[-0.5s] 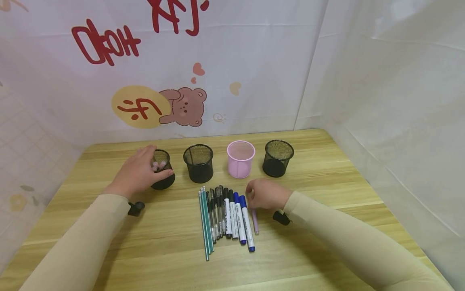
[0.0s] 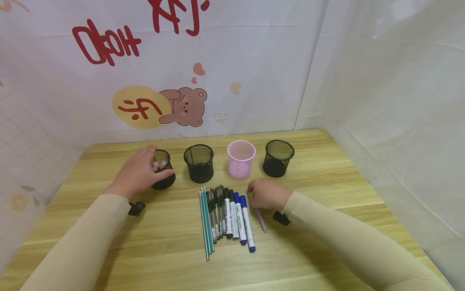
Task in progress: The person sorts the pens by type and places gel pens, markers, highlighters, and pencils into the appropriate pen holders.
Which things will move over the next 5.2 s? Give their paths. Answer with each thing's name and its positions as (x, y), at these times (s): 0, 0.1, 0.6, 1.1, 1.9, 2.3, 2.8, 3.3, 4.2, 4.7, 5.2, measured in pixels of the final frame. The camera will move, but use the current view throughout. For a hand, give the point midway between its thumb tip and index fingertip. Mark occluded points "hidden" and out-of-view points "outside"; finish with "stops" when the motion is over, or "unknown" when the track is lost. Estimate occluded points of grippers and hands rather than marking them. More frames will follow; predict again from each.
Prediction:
pink highlighter pen: (259, 214) (259, 214) (259, 213) (259, 208) (256, 202) (253, 195) (245, 185) (238, 175) (219, 161) (208, 153) (199, 150)
right hand: (252, 199) (252, 199) (252, 198) (251, 193) (251, 188) (248, 179) (244, 169) (240, 161) (226, 148) (218, 142) (210, 139)

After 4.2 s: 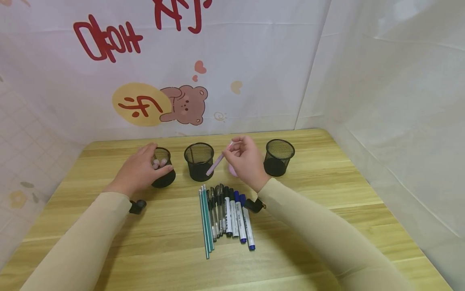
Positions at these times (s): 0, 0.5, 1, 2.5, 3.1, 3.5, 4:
pink highlighter pen: (219, 159) (208, 152) (200, 148) (176, 153) (163, 156) stops
right hand: (227, 147) (219, 141) (211, 138) (186, 145) (179, 151) (181, 151) (193, 150)

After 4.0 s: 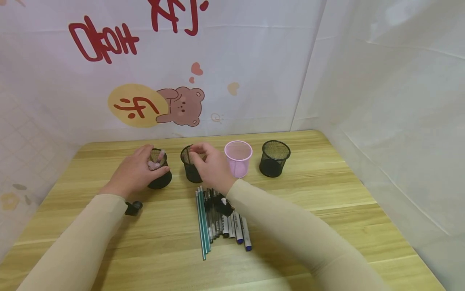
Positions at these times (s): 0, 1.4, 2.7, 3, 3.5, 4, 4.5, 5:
white marker with blue cap: (245, 228) (245, 228) (245, 224) (248, 223) stops
left hand: (161, 158) (180, 147) (202, 152) stops
right hand: (190, 151) (237, 184) (238, 204) (240, 204) stops

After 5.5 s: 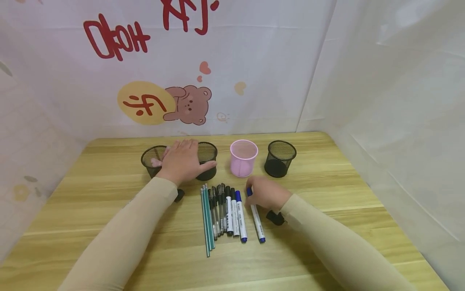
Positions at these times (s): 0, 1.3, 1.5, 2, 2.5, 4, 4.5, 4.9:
white marker with blue cap: (256, 215) (243, 170) (241, 166) (239, 154) (236, 144) (223, 148) (219, 151) (207, 157)
right hand: (247, 199) (249, 152) (249, 149) (251, 139) (251, 133) (236, 140) (233, 142) (231, 144)

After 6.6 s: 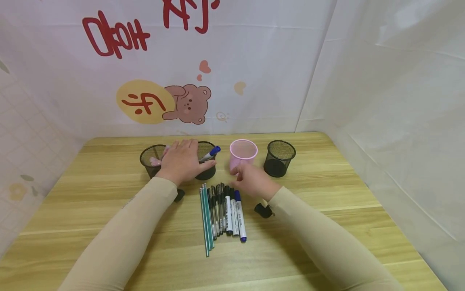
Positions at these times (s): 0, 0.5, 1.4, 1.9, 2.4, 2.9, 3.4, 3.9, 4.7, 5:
white marker with blue cap: (240, 216) (240, 216) (243, 216) (247, 215) (247, 216) (247, 216) (248, 215) (248, 215) (248, 206) (248, 204)
right hand: (231, 181) (235, 196) (238, 200) (241, 202) (240, 203) (242, 203) (241, 203) (242, 202) (240, 189) (240, 187)

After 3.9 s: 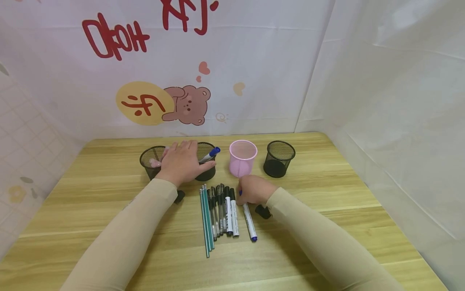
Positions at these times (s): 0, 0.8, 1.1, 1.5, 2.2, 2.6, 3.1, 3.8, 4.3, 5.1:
white marker with blue cap: (248, 215) (247, 206) (247, 205) (247, 202) (243, 195) (240, 186) (235, 166) (235, 149) (231, 145) (223, 149)
right hand: (242, 203) (240, 190) (240, 187) (240, 184) (240, 177) (239, 168) (244, 151) (249, 138) (245, 137) (238, 141)

